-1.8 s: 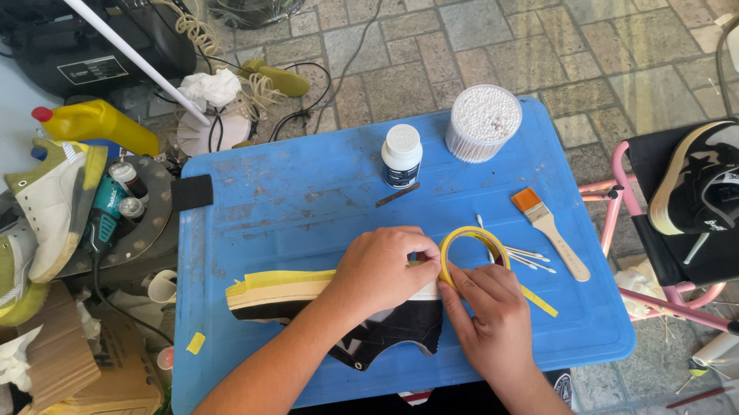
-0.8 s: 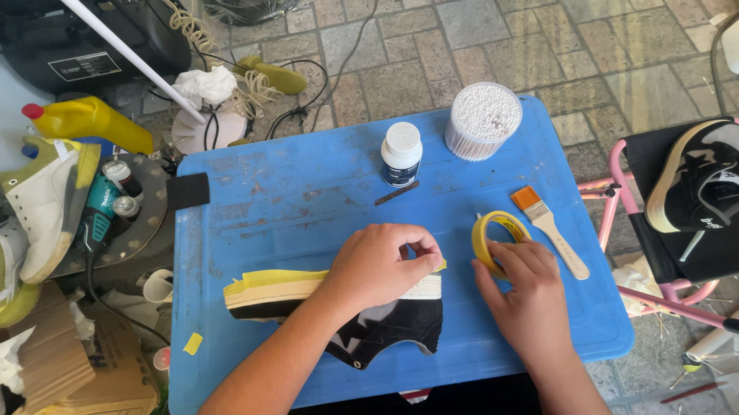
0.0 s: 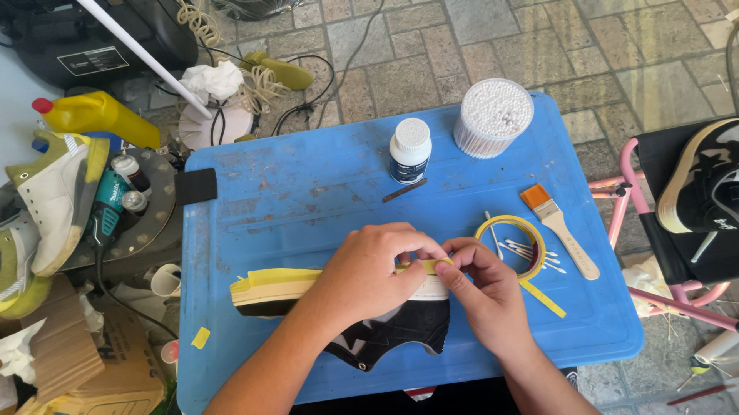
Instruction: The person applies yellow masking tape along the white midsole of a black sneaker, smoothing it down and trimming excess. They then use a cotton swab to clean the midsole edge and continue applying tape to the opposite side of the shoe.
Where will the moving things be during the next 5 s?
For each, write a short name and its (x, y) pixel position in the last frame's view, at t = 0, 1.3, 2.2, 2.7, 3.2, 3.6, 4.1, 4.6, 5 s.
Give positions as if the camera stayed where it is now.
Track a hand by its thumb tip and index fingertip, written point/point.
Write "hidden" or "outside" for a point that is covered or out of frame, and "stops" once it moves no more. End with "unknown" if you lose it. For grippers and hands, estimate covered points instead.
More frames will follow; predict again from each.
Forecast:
left hand: (423, 268)/(438, 259) (417, 282)/(421, 265) (425, 282)/(420, 267) (431, 283)/(420, 268) (421, 280)/(421, 267) (429, 281)/(419, 266) stops
right hand: (443, 272)/(448, 272) (441, 291)/(458, 298) (437, 287)/(459, 298) (438, 288)/(459, 298) (439, 287)/(457, 299) (440, 290)/(454, 297) (448, 287)/(455, 290) stops

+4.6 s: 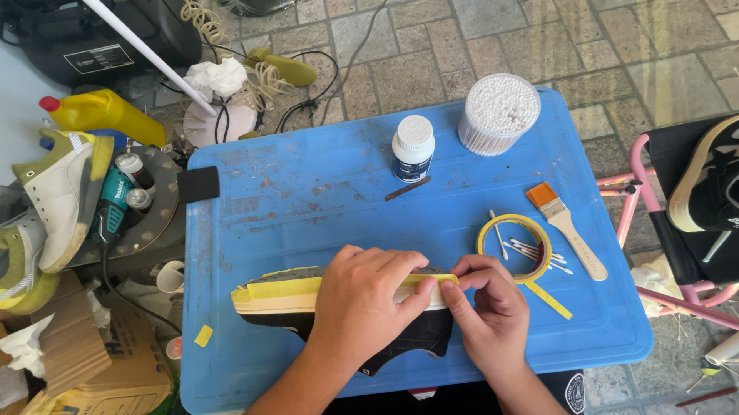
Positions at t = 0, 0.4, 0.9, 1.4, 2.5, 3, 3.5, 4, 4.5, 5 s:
left hand: (433, 282)/(420, 266) (434, 280)/(420, 265) (436, 280)/(422, 266) (421, 272)/(420, 268) (424, 272)/(424, 267) (423, 269)/(422, 266) (422, 270)/(422, 266) (422, 270)/(422, 266) (422, 271)/(420, 266) (414, 268)/(417, 262)

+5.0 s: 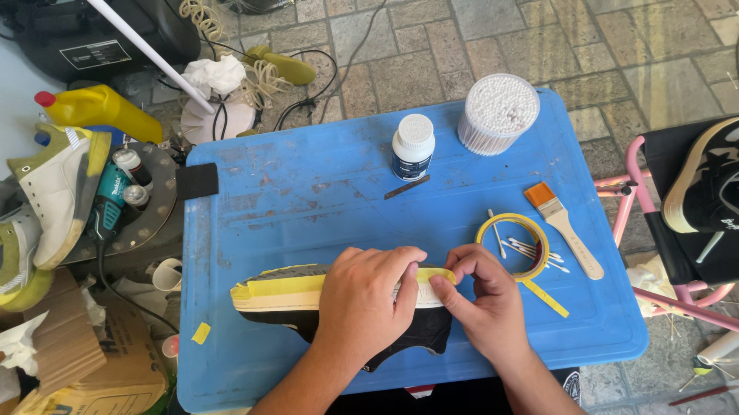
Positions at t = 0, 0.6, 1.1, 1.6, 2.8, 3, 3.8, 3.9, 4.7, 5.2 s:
black sneaker with star and taped white midsole: (346, 311) (344, 311) (342, 313) (342, 313) (337, 308) (340, 306) (322, 279) (321, 276) (314, 273) (316, 272)
thin cutter blade with yellow grip: (546, 299) (546, 299) (546, 299) (546, 299) (546, 299) (549, 286) (484, 305) (459, 306) (403, 285) (405, 284)
left hand: (415, 266)/(417, 260) (417, 269)/(415, 262) (417, 272)/(414, 263) (417, 276)/(413, 263) (417, 284)/(413, 260) (427, 293)/(419, 245) (391, 345)/(404, 274) (384, 345)/(398, 275) (404, 285)/(397, 269) (414, 281)/(395, 275)
right hand: (436, 284)/(452, 285) (451, 285)/(455, 283) (443, 284)/(451, 285) (442, 284)/(450, 286) (535, 292)/(545, 277) (535, 296)/(539, 279) (472, 299)/(472, 288) (463, 298)/(462, 287) (436, 287)/(429, 273) (435, 287)/(426, 272)

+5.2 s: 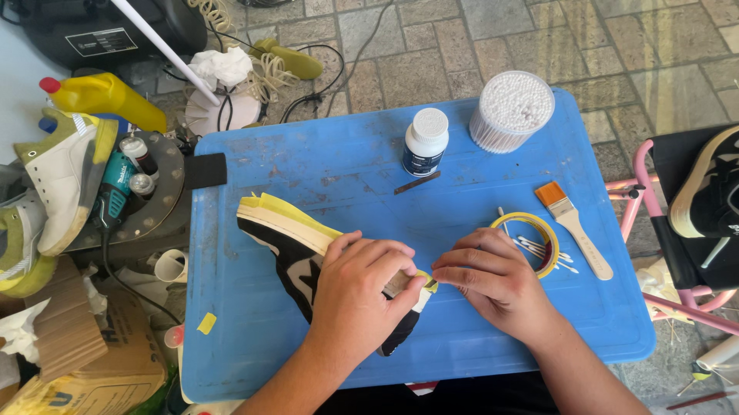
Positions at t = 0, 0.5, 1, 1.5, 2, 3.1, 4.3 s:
thin cutter blade with yellow grip: (434, 282) (433, 281) (432, 278) (453, 261) (476, 290) (470, 300) (447, 292)
left hand: (424, 281)/(405, 275) (422, 282)/(407, 274) (422, 283)/(406, 271) (421, 281)/(406, 271) (425, 282)/(408, 271) (423, 283)/(409, 272) (420, 320)/(401, 274)
right hand: (444, 288)/(436, 272) (444, 288)/(436, 273) (445, 284)/(432, 270) (458, 263)/(457, 256) (438, 293)/(437, 289) (432, 294)/(431, 293) (462, 296)/(460, 286)

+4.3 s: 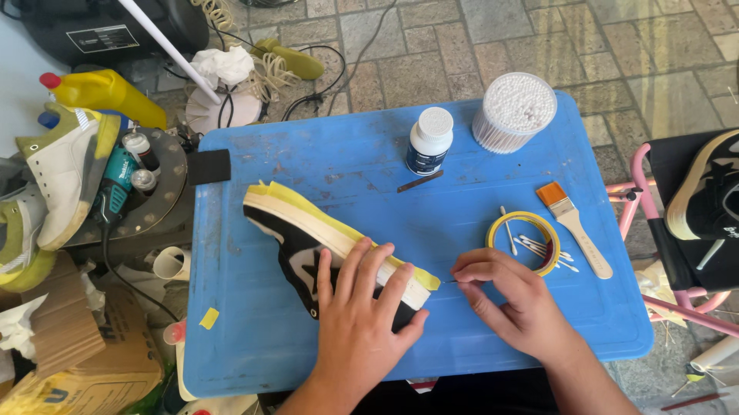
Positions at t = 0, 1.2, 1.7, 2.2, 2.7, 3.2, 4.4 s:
black sneaker with star and taped white midsole: (326, 254) (307, 249) (311, 246) stops
thin cutter blade with yellow grip: (455, 280) (395, 306) (394, 304) (394, 303) (399, 301) (395, 303) (401, 297)
left hand: (422, 313)/(405, 267) (393, 316)/(378, 298) (392, 309)/(381, 298) stops
right hand: (464, 289)/(463, 279) (415, 321)/(402, 301) (414, 320)/(402, 297) (413, 324)/(399, 298) (416, 315)/(406, 294) (413, 316)/(402, 296) (412, 300)/(405, 291)

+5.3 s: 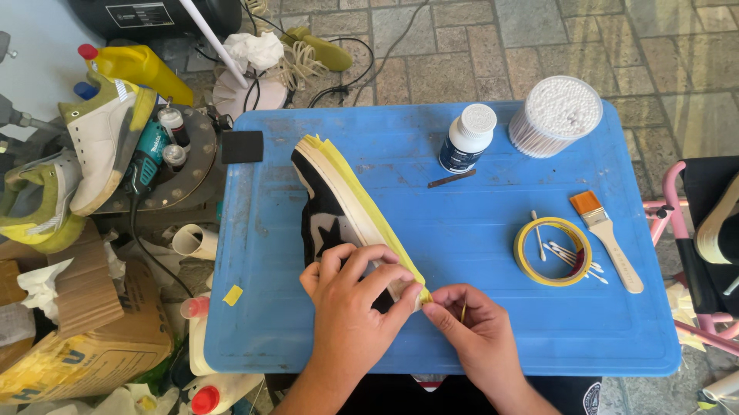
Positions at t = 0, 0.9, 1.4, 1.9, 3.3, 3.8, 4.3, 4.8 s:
thin cutter blade with yellow grip: (463, 314) (461, 306) (470, 306) (466, 300) (454, 276) (453, 275) (467, 281) (462, 298)
left hand: (419, 289)/(406, 280) (423, 292)/(405, 281) (412, 287)/(404, 280) (397, 294)/(407, 284) (391, 299)/(398, 280) stops
right hand: (433, 310)/(432, 303) (434, 307)/(446, 279) (455, 312)/(449, 303) (455, 307)/(451, 294) (420, 291)/(429, 283) (418, 284)/(430, 282) (444, 288)/(441, 284) (431, 293)/(431, 282)

